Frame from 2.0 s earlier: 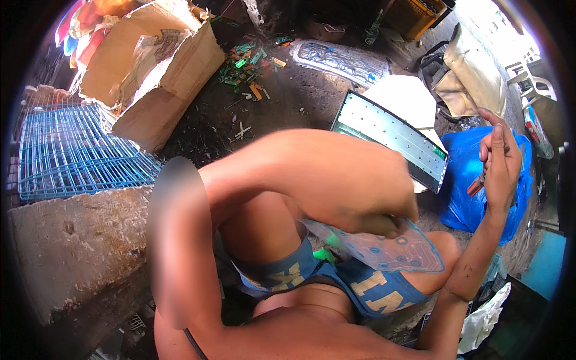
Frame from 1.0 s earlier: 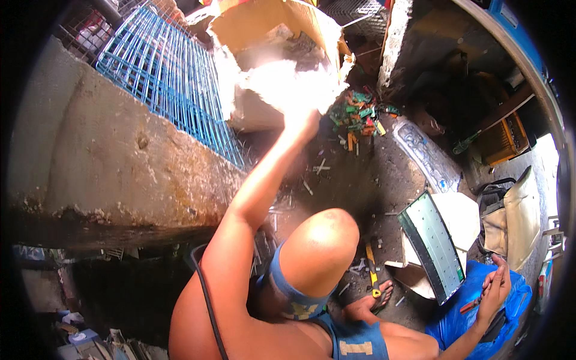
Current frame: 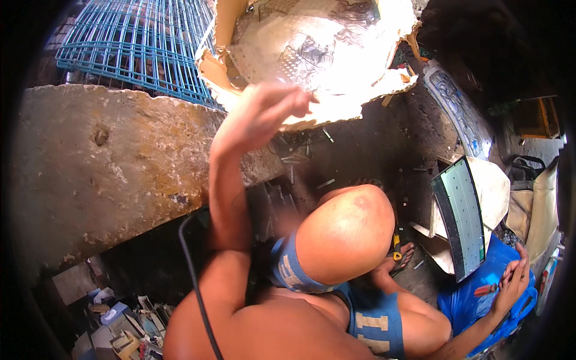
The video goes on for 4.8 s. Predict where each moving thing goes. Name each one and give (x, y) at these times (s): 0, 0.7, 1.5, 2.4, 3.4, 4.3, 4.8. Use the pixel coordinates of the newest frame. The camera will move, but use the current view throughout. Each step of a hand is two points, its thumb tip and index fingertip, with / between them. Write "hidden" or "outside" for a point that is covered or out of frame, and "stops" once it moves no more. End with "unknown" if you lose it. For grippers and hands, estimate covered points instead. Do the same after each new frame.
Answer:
clear keyboard membrane with blue traces: (313, 65) (321, 64) (290, 92) (290, 92) (290, 92) (290, 92) hidden
torn cardboard box: (308, 54) (308, 72) (308, 72) (308, 72) (308, 72) (315, 59) (301, 37)
red-handled screwdriver: (486, 290) (479, 279) (476, 280) (474, 282) (476, 284) (479, 280) hidden
white paper scrap: hidden hidden (288, 15) (237, 13) (244, 37) stops
left hand: (313, 94)/(313, 96) (350, 81)/(355, 59) (279, 25)/(280, 18) (246, 28)/(240, 15) (268, 27)/(255, 28) (403, 52)/(412, 38) (439, 105)/(451, 93)
right hand: (524, 255)/(518, 243) (506, 252)/(499, 245) (504, 254)/(497, 247) (498, 258)/(494, 250) (499, 260)/(496, 253) (496, 267)/(491, 259) (486, 273)/(480, 266)

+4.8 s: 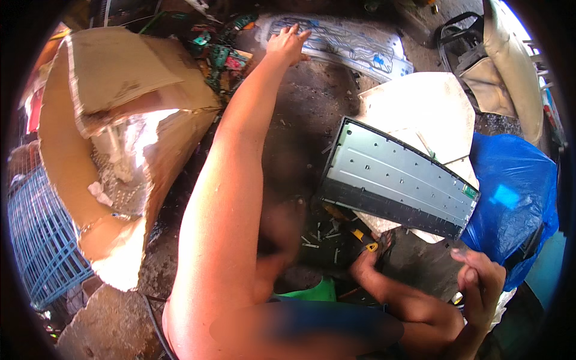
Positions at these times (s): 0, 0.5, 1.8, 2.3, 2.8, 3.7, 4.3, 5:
clear keyboard membrane with blue traces: (151, 198) (151, 198) (151, 198) (151, 198) (151, 198) (151, 198) (151, 198) (160, 145)
red-handled screwdriver: hidden hidden hidden hidden hidden hidden (461, 313) (466, 298)
left hand: (305, 55)/(307, 31) (306, 50)/(317, 44) (315, 55)/(319, 50) (315, 51)/(317, 48) (317, 48)/(317, 45) (316, 50)/(316, 48) (312, 184)/(316, 170) (142, 208)/(153, 176)
right hand: (470, 266)/(460, 255) (482, 248)/(472, 247) (482, 246)/(473, 243) unknown

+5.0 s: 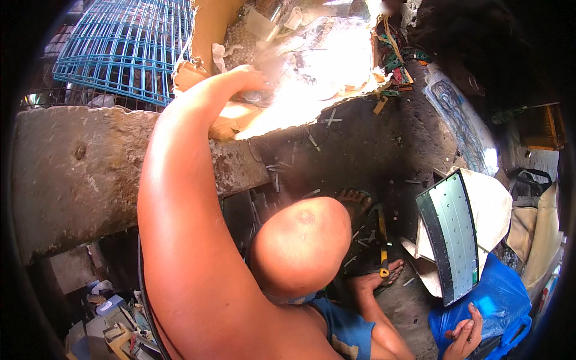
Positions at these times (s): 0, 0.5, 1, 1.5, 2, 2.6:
clear keyboard membrane with blue traces: (301, 72) (292, 34) hidden (512, 117) (479, 138) (479, 138)
left hand: (238, 99)/(271, 87) (254, 39)/(255, 31) unknown
right hand: (471, 318)/(472, 304) (466, 325)/(467, 310) (452, 345)/(453, 333) (454, 344)/(457, 334) (466, 317)/(465, 308) (474, 325)/(472, 318)

